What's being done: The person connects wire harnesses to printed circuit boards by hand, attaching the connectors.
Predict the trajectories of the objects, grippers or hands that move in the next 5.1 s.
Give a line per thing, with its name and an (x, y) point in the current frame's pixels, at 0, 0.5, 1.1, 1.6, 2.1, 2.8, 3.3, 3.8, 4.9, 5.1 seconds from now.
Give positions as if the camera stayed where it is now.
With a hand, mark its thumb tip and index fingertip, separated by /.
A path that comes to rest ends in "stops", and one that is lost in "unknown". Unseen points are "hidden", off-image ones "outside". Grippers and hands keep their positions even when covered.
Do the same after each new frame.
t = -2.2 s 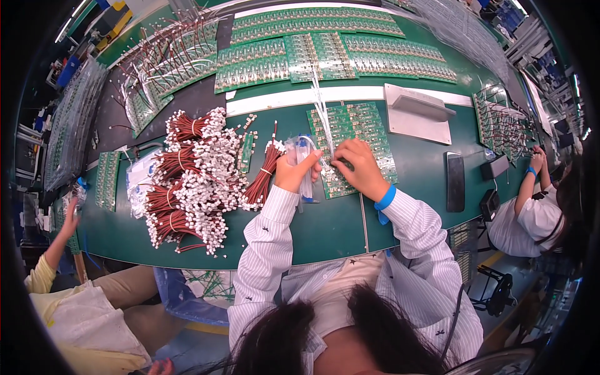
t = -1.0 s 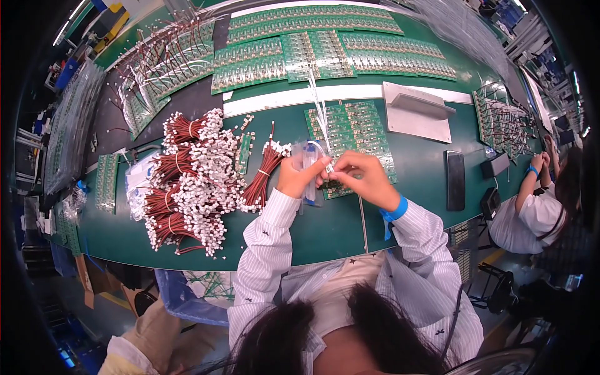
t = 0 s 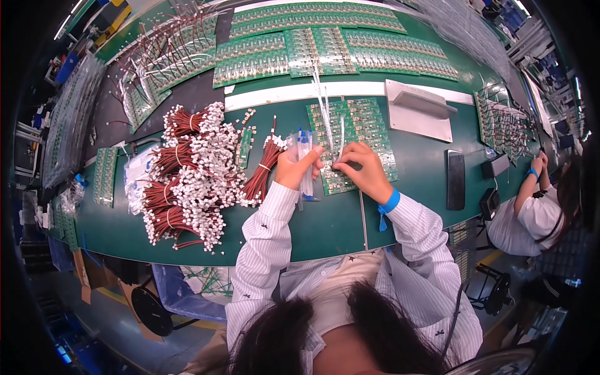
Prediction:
clear plastic bag of white ribbon cables: (305, 164) (306, 164) (318, 161) (315, 158) (308, 166) (321, 172) (320, 171) (303, 159) stops
white ribbon cable with blue tips: hidden hidden hidden hidden hidden (333, 155) (334, 160) (351, 164) (333, 147) (334, 148)
right hand: (339, 167)/(341, 165) (341, 167)/(343, 165) (346, 170)/(348, 167) (345, 170)/(344, 165) (339, 169)/(339, 162) (350, 161)/(347, 155) (351, 173)/(346, 168) (364, 179)/(360, 177) (342, 182)/(344, 178) (342, 183)/(344, 179)

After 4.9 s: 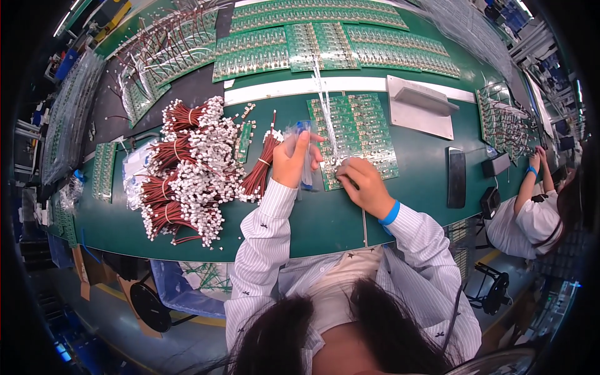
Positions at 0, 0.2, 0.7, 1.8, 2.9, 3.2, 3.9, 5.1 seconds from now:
clear plastic bag of white ribbon cables: (304, 154) (304, 154) (306, 157) (354, 170) (351, 168) (352, 169) (354, 159) (335, 170)
right hand: (343, 178)/(345, 174) (343, 179)/(345, 174) (341, 180)/(343, 175) (369, 162)/(369, 158) (370, 159)/(370, 156) (369, 161)/(368, 157) (373, 156)/(372, 145) (357, 152)/(357, 148)

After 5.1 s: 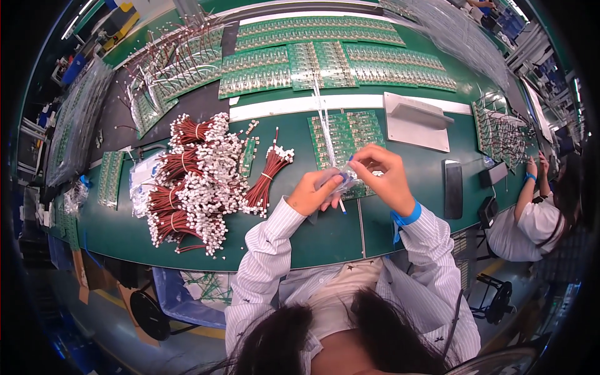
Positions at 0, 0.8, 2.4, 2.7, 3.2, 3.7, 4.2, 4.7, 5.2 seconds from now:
clear plastic bag of white ribbon cables: (333, 183) (331, 180) hidden (308, 169) (301, 170) stops
white ribbon cable with blue tips: hidden hidden (336, 164) (400, 175) (335, 177) stops
white ribbon cable with blue tips: hidden hidden hidden (318, 130) (305, 124) (305, 125) (304, 125) (302, 125) (299, 125)
right hand: (354, 165)/(354, 162) (350, 164)/(346, 159) (358, 181)/(353, 176) (394, 182)/(391, 177) (344, 199)/(346, 196) (343, 200)/(346, 197) (342, 204)/(341, 198) stops

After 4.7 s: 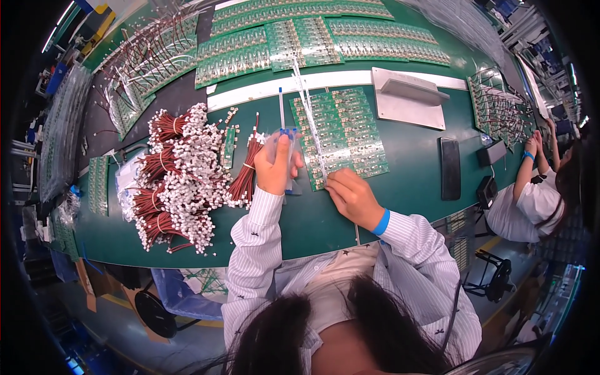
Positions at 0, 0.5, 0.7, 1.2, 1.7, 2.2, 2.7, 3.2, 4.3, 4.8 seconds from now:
clear plastic bag of white ribbon cables: (283, 157) (282, 156) (278, 156) (292, 166) (290, 160) (289, 158) (297, 164) (302, 167) (285, 160) (286, 160)
green circuit board panel: (338, 137) (338, 137) (339, 138) (333, 162) stops
white ribbon cable with blue tips: (282, 110) (280, 110) (276, 110) (305, 121) (299, 116) (300, 116) (318, 125) (330, 144) (342, 95) (343, 97)
left hand: (285, 136)/(297, 136) (284, 134)/(296, 134) (280, 134)/(292, 135) (295, 145)/(308, 149) (294, 142)/(308, 146) (295, 142)/(308, 145) (303, 147)/(314, 150) (311, 156)/(317, 155) (289, 140)/(305, 142) (289, 139)/(305, 142)
right hand: (331, 190)/(329, 183) (330, 189)/(328, 184) (329, 190)/(330, 184) (341, 180)/(337, 164) (338, 129)/(345, 128) (335, 128)/(341, 128) (365, 126)/(367, 120) (354, 151)/(345, 147) (345, 117)/(346, 115) (346, 118)/(347, 116)

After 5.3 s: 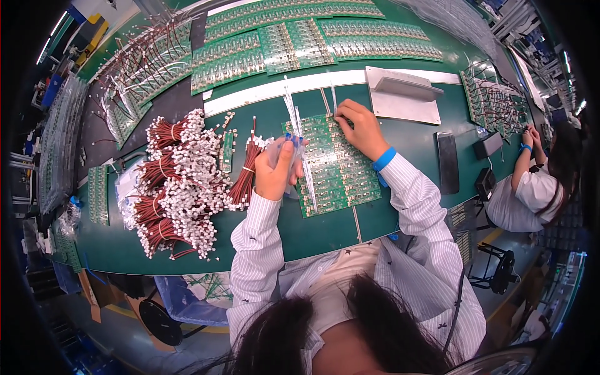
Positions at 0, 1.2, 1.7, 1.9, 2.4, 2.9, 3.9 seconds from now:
clear plastic bag of white ribbon cables: (286, 160) (288, 160) (262, 155) (261, 154) (291, 163) (300, 164) (295, 160)
left hand: (289, 141)/(304, 143) (290, 141)/(305, 143) (260, 136)/(277, 134) (259, 135)/(277, 133) (298, 147)/(311, 148) (309, 153)/(317, 154) (300, 148)/(308, 147)
right hand: (340, 118)/(341, 116) (338, 118)/(341, 115) (339, 118)/(341, 116) (338, 118)/(340, 115) (316, 140)/(312, 133) (323, 137)/(322, 134) (341, 163)/(336, 161)

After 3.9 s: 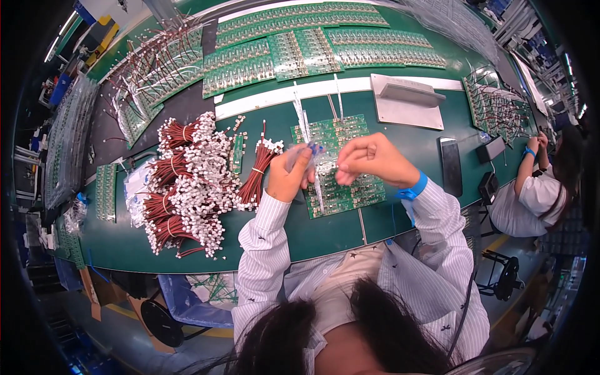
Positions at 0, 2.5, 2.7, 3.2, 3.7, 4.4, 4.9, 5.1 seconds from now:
clear plastic bag of white ribbon cables: (303, 162) (298, 160) (298, 159) (299, 163) (290, 157) (310, 162) (316, 174) (315, 178)
white ribbon cable with blue tips: (328, 159) (340, 109) (342, 110) (341, 114) (340, 110) stops
left hand: (307, 150)/(315, 151) (304, 150)/(309, 147) (302, 148)/(308, 147) (302, 152)/(308, 151) (295, 143)/(307, 143) (314, 153)/(322, 154) (313, 167)/(325, 167) (308, 167)/(328, 168)
right hand: (347, 165)/(342, 163) (348, 132)/(350, 129) (349, 133)/(351, 130) (347, 136)/(349, 133) (347, 132)/(349, 129) (338, 149)/(335, 145) (338, 160)/(331, 155) (339, 161)/(331, 155)

